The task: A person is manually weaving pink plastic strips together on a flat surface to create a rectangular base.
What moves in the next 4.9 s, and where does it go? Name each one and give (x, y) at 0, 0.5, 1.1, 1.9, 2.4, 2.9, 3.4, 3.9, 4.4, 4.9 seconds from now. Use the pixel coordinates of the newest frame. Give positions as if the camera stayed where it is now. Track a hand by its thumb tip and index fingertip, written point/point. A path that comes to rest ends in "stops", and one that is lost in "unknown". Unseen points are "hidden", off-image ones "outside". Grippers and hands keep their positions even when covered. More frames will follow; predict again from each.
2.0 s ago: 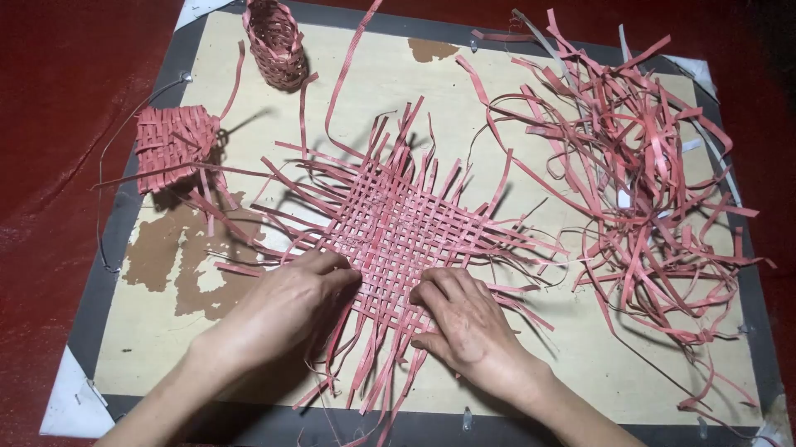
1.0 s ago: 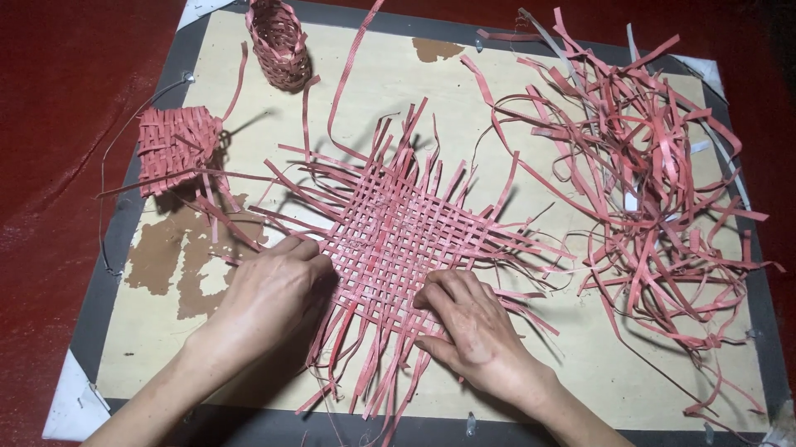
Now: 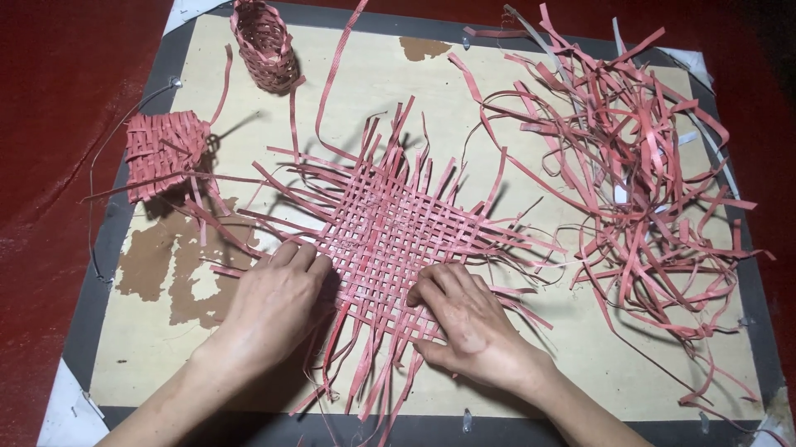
left hand: (319, 299)/(317, 271) (297, 296)/(316, 276) (316, 301)/(327, 280) (397, 323)/(404, 257) (403, 314)/(403, 258) (407, 317)/(408, 259) stops
right hand: (419, 344)/(417, 303) (420, 341)/(418, 304) (419, 343)/(415, 311) (621, 266)/(600, 244) (688, 164)/(688, 159) (717, 152)/(700, 154) (634, 198)/(663, 174) (781, 129)/(780, 131) outside outside

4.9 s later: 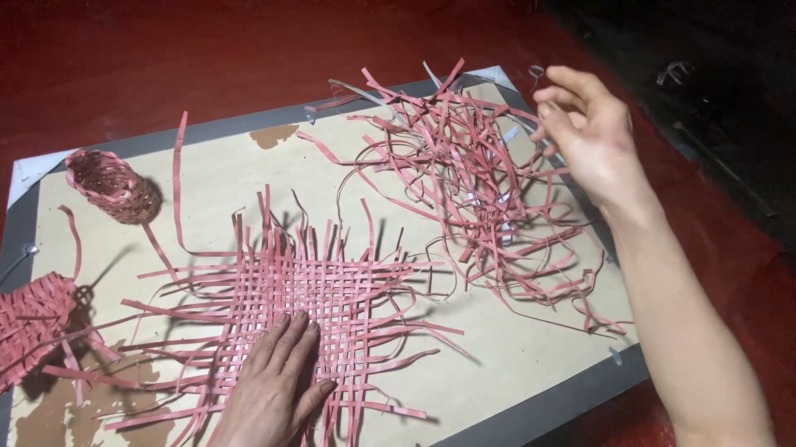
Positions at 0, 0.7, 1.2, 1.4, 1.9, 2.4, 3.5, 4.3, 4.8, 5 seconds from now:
long pink plastic strip: hidden hidden hidden hidden hidden hidden hidden (580, 274) (571, 224) (639, 196)
left hand: (333, 384)/(312, 328) (334, 386)/(313, 328) (334, 386)/(315, 328) (334, 387)/(317, 328) (332, 388)/(316, 327) (333, 387)/(317, 327) (355, 364)/(310, 281) (438, 148)/(457, 149) (513, 265)/(514, 217) (484, 230)/(483, 216)
right hand: (543, 108)/(549, 73) (538, 110)/(525, 110) (516, 186)/(510, 170) (528, 192)/(532, 156) (527, 315)/(528, 290) (508, 286)/(511, 289) (499, 268)/(484, 269) (540, 283)/(539, 245) (566, 227)/(550, 228) (651, 196)/(639, 196)

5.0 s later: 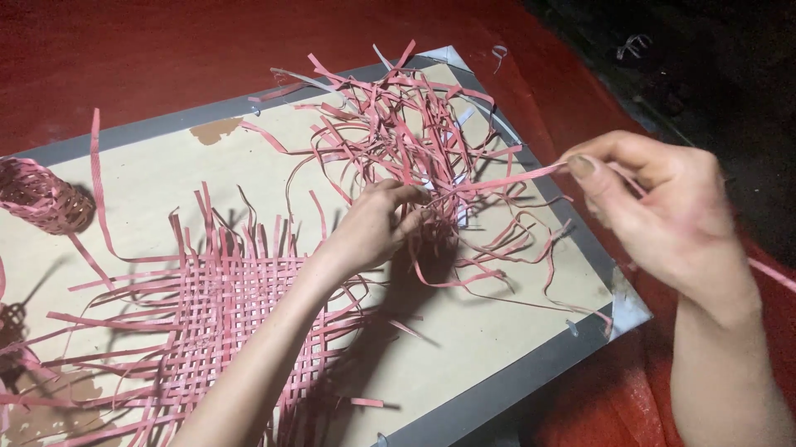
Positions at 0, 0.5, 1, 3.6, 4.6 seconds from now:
long pink plastic strip: (560, 168) (574, 127) (384, 213) outside (126, 407)
left hand: (426, 213)/(427, 199) (444, 190)/(436, 148) (248, 194)/(271, 146) unknown
right hand: (570, 166)/(560, 168) (593, 127)/(590, 122) (454, 225)/(428, 223) (216, 410)/(210, 386) (258, 357)/(220, 358)

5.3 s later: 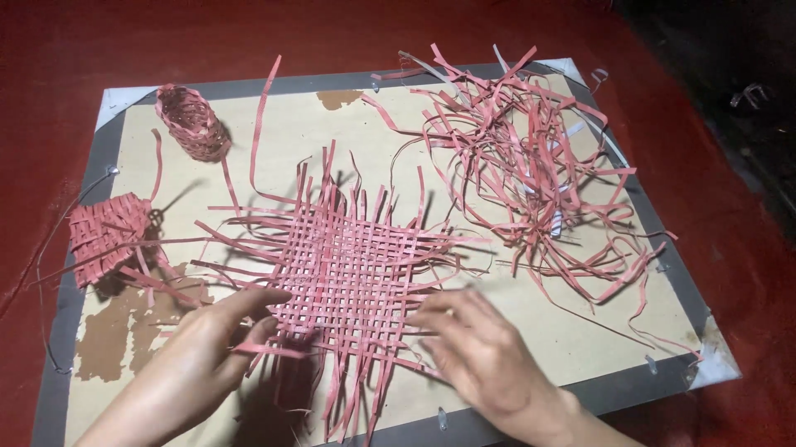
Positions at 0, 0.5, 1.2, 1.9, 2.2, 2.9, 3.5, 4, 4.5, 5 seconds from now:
woven pink strip base: (345, 283) (342, 281) (345, 294) (348, 293) (348, 293) (348, 293) (351, 297) stops
long pink plastic strip: (267, 350) (301, 347) (321, 410) (359, 234) (317, 213) (351, 199) (361, 199) (364, 207) (372, 216) (386, 221)
left hand: (274, 327)/(293, 302) (266, 347)/(306, 287) (293, 391)/(330, 314) (302, 252)/(327, 257) (246, 215)/(263, 226) (339, 202)/(334, 221) (364, 200)/(367, 215) (364, 209)/(370, 218) (370, 218)/(375, 222) (383, 227)/(389, 226)
right hand: (421, 345)/(411, 316) (393, 364)/(389, 351) (412, 367)/(415, 355) (480, 248)/(456, 227) (453, 243)/(440, 241) (397, 186)/(375, 180) (438, 271)/(401, 232) (416, 252)/(401, 232) (415, 263)/(401, 237) (416, 266)/(401, 237)

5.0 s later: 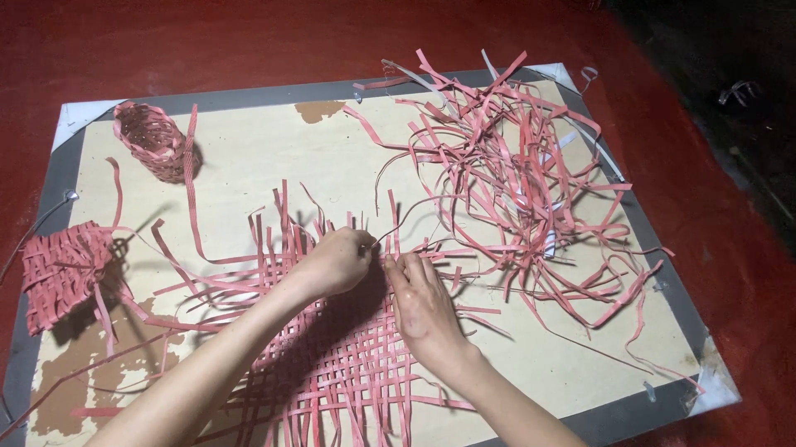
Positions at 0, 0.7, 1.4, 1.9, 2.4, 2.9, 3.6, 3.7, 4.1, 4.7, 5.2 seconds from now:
long pink plastic strip: (371, 243) (372, 237) (372, 238) (369, 238) (368, 239) (363, 241) (376, 256) (378, 256) (379, 260) (347, 254) (323, 245)
left hand: (367, 250)/(374, 248) (369, 244)/(374, 248) (362, 247)/(374, 252) (359, 246)/(375, 256) (361, 246)/(376, 253) (358, 244)/(375, 253) (378, 260)/(375, 277) (379, 265)/(374, 282) (380, 265)/(377, 274) (370, 262)/(368, 263) (345, 240)/(349, 239)
right hand: (402, 294)/(387, 263) (400, 296)/(389, 263) (399, 291)/(387, 263) (405, 277)/(396, 241) (398, 244)/(400, 223) (404, 247)/(403, 240) (408, 252)/(402, 244) (408, 253)/(403, 245) (409, 255)/(405, 235) (396, 270)/(388, 266) (391, 269)/(383, 256)

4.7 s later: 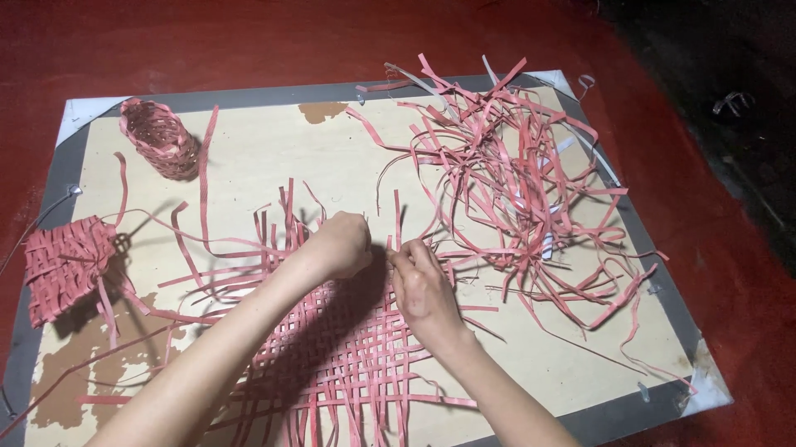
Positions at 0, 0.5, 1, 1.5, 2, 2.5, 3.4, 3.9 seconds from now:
long pink plastic strip: (348, 251) (325, 242) (330, 243) (333, 251) stops
left hand: (370, 260)/(368, 261) (346, 238)/(350, 237) (360, 246)/(368, 243) (363, 247)/(371, 250) (364, 247)/(361, 256) (358, 248)/(369, 250) (367, 251)/(371, 247) (374, 250)/(379, 248)

